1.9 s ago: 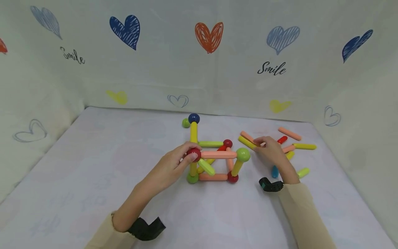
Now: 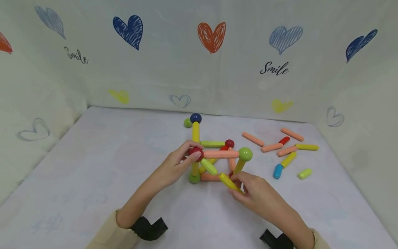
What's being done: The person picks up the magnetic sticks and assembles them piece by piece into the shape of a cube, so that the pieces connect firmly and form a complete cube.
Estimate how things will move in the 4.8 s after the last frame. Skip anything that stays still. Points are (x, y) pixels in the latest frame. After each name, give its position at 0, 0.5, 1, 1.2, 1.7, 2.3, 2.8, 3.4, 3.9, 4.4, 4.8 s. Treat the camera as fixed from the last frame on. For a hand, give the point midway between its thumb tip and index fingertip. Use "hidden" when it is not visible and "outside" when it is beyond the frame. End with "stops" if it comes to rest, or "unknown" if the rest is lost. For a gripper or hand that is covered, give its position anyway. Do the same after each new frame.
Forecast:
long yellow magnetic stick: (230, 183) (227, 183) (234, 185) (232, 184) (225, 175) (221, 171) (223, 170) (222, 171) (208, 179) (208, 181) hidden
left hand: (200, 154) (200, 152) (200, 153) (200, 152) (201, 153) (199, 153) (199, 154) (198, 158) (186, 147) (207, 173) (225, 183)
right hand: (228, 190) (224, 188) (234, 194) (231, 193) (224, 180) (219, 175) (224, 178) (236, 176) (220, 196) (237, 173) (236, 172)

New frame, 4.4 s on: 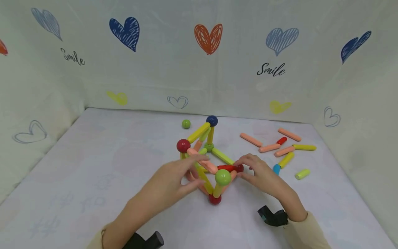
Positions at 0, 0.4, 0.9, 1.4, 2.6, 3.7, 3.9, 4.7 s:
magnetic stick cube frame: (209, 160) (209, 160) (211, 159) (212, 152) (211, 146) (211, 146) (211, 146) hidden
left hand: (205, 174) (222, 184) (216, 180) (199, 162) (193, 150) stops
right hand: (235, 174) (234, 173) (236, 176) (231, 179) (234, 172) (286, 162) (285, 164) (286, 166)

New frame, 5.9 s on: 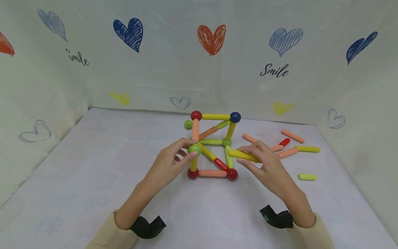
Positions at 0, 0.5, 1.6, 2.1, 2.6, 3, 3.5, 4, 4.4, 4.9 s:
long yellow magnetic stick: (244, 156) (218, 153) stops
green magnetic ball: (188, 124) (188, 124) (188, 124) (188, 124) (188, 124) (188, 124) (186, 125) (175, 134) (174, 161) (200, 186)
left hand: (195, 151) (195, 150) (187, 138) (178, 125) (185, 123) (186, 124) (183, 126) (172, 136) (171, 163) (198, 189)
right hand: (238, 158) (215, 156) (222, 154) stops

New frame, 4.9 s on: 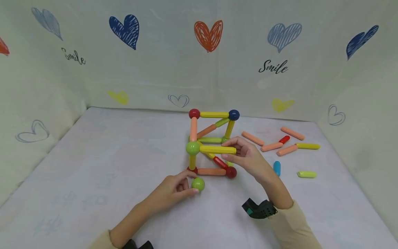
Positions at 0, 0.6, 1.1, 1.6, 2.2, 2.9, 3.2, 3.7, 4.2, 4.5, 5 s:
green magnetic ball: (198, 185) (212, 185) (212, 185) (212, 185) (212, 185) (210, 185) (214, 182) (246, 151) (242, 151) stops
left hand: (196, 187) (211, 189) (212, 187) (195, 153) (203, 151) stops
right hand: (221, 151) (221, 152) (222, 152) (222, 152) (221, 152) (206, 189) (209, 184) (241, 151) (238, 150) (248, 150) (279, 146)

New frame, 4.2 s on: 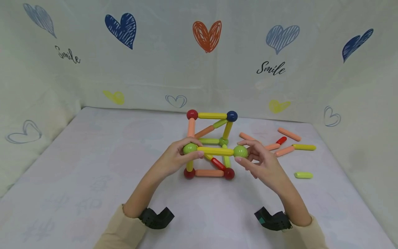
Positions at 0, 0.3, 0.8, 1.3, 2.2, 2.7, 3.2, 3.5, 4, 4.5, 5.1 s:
long pink magnetic stick: (271, 147) (271, 147) (271, 147) (269, 148) (274, 156) (278, 152) (276, 151) (267, 150) (235, 165) stops
short red magnetic stick: (281, 140) (281, 140) (281, 140) (281, 140) (282, 143) hidden hidden hidden (281, 153) stops
right hand: (236, 151) (246, 152) (276, 147) (268, 151) (267, 158) (271, 150) (274, 146) (262, 146) (231, 163) (230, 165) (242, 158)

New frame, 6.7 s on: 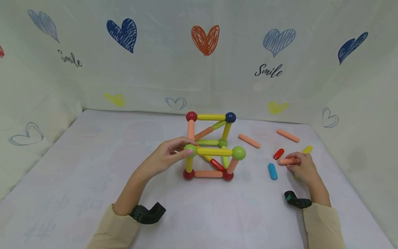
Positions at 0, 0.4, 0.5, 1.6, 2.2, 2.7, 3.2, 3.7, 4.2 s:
long pink magnetic stick: (289, 161) (291, 158) (289, 156) (239, 160) (211, 173) (208, 173) (207, 174) (203, 178) (203, 171)
long yellow magnetic stick: (307, 151) (304, 151) (302, 153) (292, 157) stops
right hand: (287, 164) (287, 159) (285, 155) (236, 163) (209, 178) (207, 177) (207, 178) (202, 181) (205, 173)

